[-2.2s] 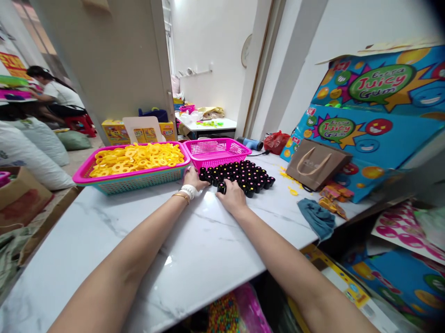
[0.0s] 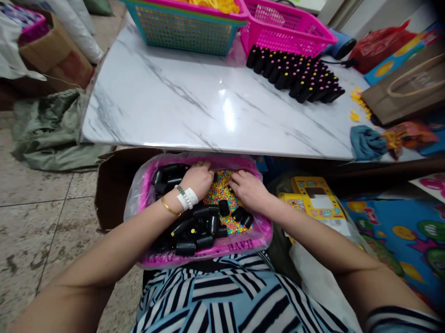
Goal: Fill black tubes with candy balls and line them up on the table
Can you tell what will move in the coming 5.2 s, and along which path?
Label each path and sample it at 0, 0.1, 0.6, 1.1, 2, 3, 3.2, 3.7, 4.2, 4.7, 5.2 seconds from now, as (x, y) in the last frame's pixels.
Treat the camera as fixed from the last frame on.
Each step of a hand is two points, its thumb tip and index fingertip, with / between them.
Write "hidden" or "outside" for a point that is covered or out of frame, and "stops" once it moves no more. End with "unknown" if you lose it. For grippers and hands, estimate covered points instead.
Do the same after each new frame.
black tube with yellow tip: (223, 207) (228, 202) (238, 189) (227, 189) (236, 185) (268, 140) (264, 121) stops
black tube with pink tip: hidden hidden (219, 180) (211, 183) (219, 184) (221, 184) (222, 183) (231, 191) (223, 189) (225, 185) (233, 178)
left hand: (211, 180)/(211, 179) (210, 179)/(211, 178) (216, 186)/(223, 178) (210, 186)/(211, 182) (217, 189)/(222, 182) (221, 191)/(223, 182) (224, 192)/(224, 181) (226, 198)/(224, 185) (227, 216)/(225, 217) (220, 213)/(223, 211) (216, 204)/(224, 200)
right hand: (230, 190)/(229, 189) (228, 191)/(229, 192) (240, 196)/(232, 183) (229, 191)/(226, 189) (244, 184)/(235, 177) (261, 148)/(264, 135) (263, 130)/(268, 118) (235, 192)/(232, 190) (226, 195)/(219, 190) (227, 192)/(226, 184) (236, 182)/(230, 172)

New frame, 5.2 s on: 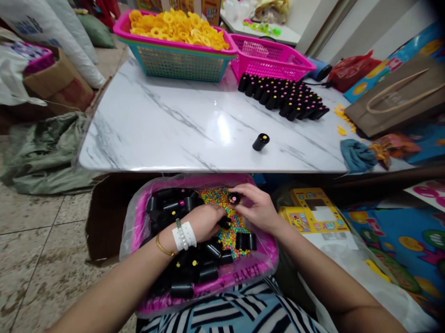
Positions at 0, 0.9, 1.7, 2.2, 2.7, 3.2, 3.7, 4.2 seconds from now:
black tube with pink tip: (234, 198) (279, 172) (278, 138) stops
black tube with yellow tip: (225, 222) (223, 200) (237, 201) (236, 215) (299, 158) (246, 201) (239, 216) (247, 208)
left hand: (217, 225)/(225, 221) (218, 208)/(226, 196) (218, 203)/(221, 187) (216, 206)/(218, 198) (221, 213)/(225, 209) (217, 201)/(220, 199) (214, 204)/(213, 205) (221, 213)/(219, 213)
right hand: (237, 203)/(230, 192) (271, 180)/(273, 167) (237, 206)/(230, 195) (238, 222)/(233, 209) (291, 165)/(295, 156) (249, 208)/(244, 195) (243, 221)/(235, 212) (250, 216)/(244, 205)

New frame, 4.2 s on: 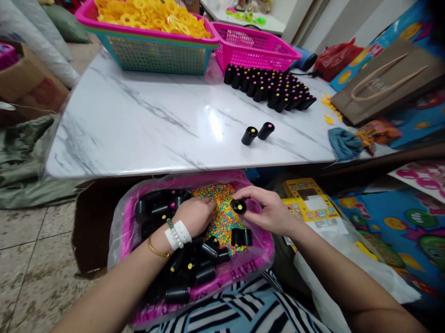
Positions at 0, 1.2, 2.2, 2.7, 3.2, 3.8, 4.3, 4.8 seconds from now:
black tube with yellow tip: (238, 206) (228, 221) (274, 137) stops
black tube with yellow tip: (236, 237) (236, 237) (236, 237) (228, 218) (235, 224) (270, 178) (284, 134) (284, 134)
black tube with pink tip: (246, 238) (246, 238) (246, 238) (246, 238) (246, 238) (246, 238) (246, 238) (241, 226)
right hand: (243, 213)/(236, 203) (234, 227)/(225, 217) (266, 182)/(262, 173) (228, 221)/(230, 220) (240, 230)/(231, 217) (268, 184)/(269, 171) (293, 150)/(294, 139) (234, 235)/(245, 223)

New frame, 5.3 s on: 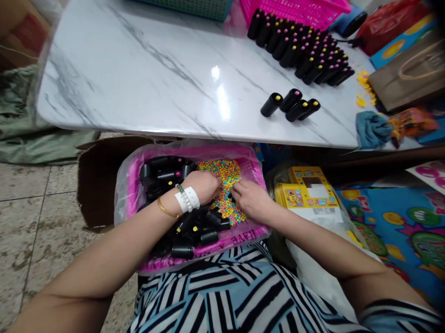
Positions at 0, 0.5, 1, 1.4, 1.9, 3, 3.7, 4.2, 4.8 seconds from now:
black tube with pink tip: (233, 196) (231, 198) (243, 195) (271, 175) (310, 124) hidden hidden hidden hidden
left hand: (220, 191)/(215, 188) (220, 190)/(216, 188) (219, 191)/(214, 188) (232, 186)/(234, 188) (263, 121)/(254, 86) (253, 50)/(248, 24) (194, 208)/(200, 200) (208, 207)/(217, 194) (217, 207)/(215, 203)
right hand: (233, 198)/(231, 196) (236, 197)/(225, 194) (248, 199)/(238, 190) (264, 181)/(264, 167) (299, 131)/(307, 110) (257, 55)/(263, 53) (226, 217)/(217, 203) (227, 205)/(229, 192) (232, 186)/(227, 183)

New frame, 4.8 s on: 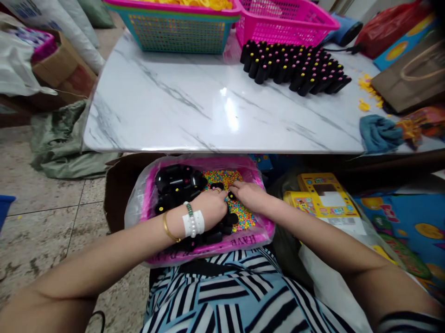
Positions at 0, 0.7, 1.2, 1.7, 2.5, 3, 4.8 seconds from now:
black tube with yellow tip: (232, 196) (238, 195) (287, 118) (280, 111) stops
black tube with yellow tip: hidden (226, 181) (226, 185) (229, 180) (225, 183) (227, 179) (301, 121)
black tube with pink tip: hidden hidden hidden hidden (219, 199) (223, 201) (224, 188)
left hand: (221, 214)/(219, 210) (220, 186)/(232, 178) (226, 193)/(230, 185) (231, 187)/(230, 176) (220, 206)/(225, 196) (223, 209)/(230, 201) (228, 188)/(227, 178)
right hand: (236, 193)/(232, 191) (239, 202)/(232, 190) (283, 126)/(286, 116) (232, 187)/(229, 174) (231, 185)/(225, 178) (231, 185)/(222, 174) (234, 192)/(226, 186)

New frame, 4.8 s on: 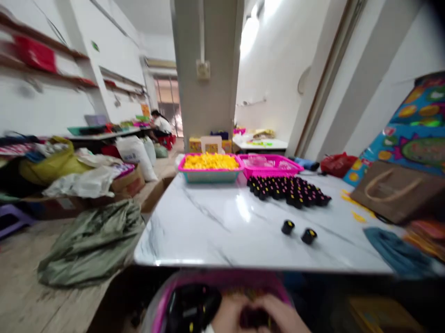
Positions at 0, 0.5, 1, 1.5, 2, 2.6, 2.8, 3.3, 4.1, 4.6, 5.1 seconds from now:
black tube with pink tip: (253, 317) (268, 318) (274, 317) outside (300, 265) (290, 235) stops
black tube with yellow tip: hidden hidden (252, 295) (248, 295) (250, 299) (255, 297) (264, 314) outside (271, 304) outside (306, 249)
left hand: (258, 318)/(254, 299) outside/(261, 332) (256, 299)/(259, 287) (253, 313)/(255, 285) (259, 310)/(258, 292) (257, 311)/(261, 292) (254, 321)/(258, 291) outside (243, 324)/(249, 309) (241, 325)/(248, 310) (251, 322)/(253, 305)
right hand: (266, 327)/(254, 314) (273, 318)/(269, 314) (279, 324)/(269, 314) outside/(260, 329) (294, 275)/(293, 262) (263, 316)/(256, 292) (267, 324)/(258, 307) outside/(261, 328) (279, 312)/(268, 298) outside (300, 255)/(307, 247)

